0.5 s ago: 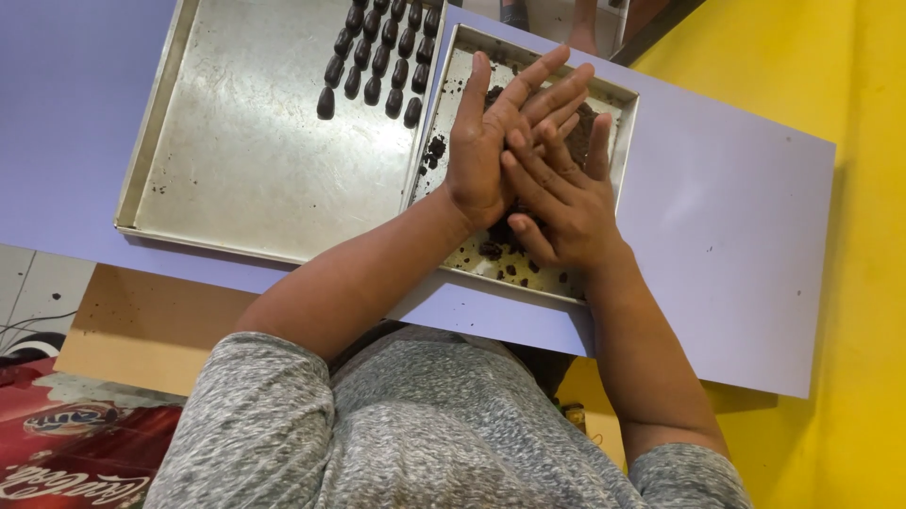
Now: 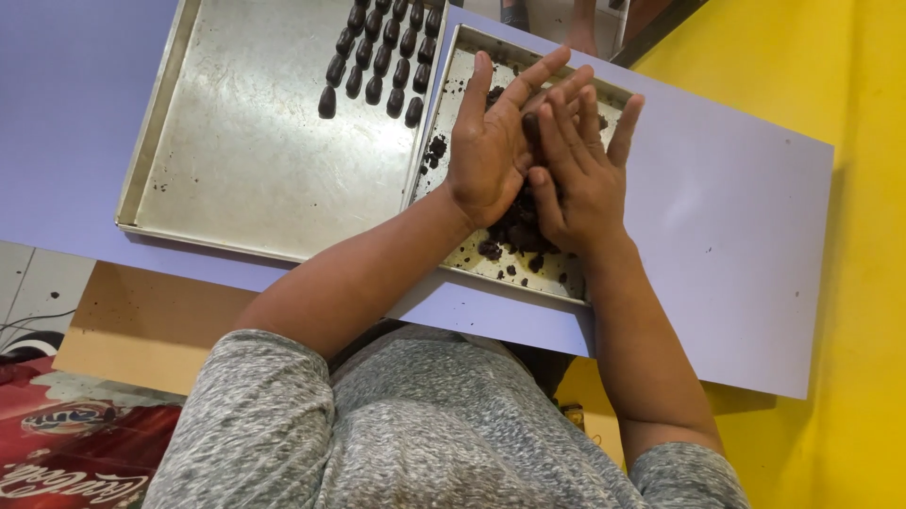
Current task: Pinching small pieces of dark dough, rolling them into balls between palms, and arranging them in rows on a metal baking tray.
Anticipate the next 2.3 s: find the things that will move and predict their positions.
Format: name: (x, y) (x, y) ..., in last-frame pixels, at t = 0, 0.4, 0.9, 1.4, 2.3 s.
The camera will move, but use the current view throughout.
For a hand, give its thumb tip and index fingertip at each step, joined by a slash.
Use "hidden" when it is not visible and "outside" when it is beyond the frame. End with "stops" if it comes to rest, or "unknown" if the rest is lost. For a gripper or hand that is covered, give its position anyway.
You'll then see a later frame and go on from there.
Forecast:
left hand: (482, 58)/(573, 49) (488, 58)/(578, 60) (496, 62)/(580, 71) (497, 61)/(581, 71) (508, 64)/(586, 83)
right hand: (535, 169)/(541, 113) (532, 182)/(532, 123) (526, 175)/(523, 132) (537, 166)/(537, 122) (532, 170)/(529, 130)

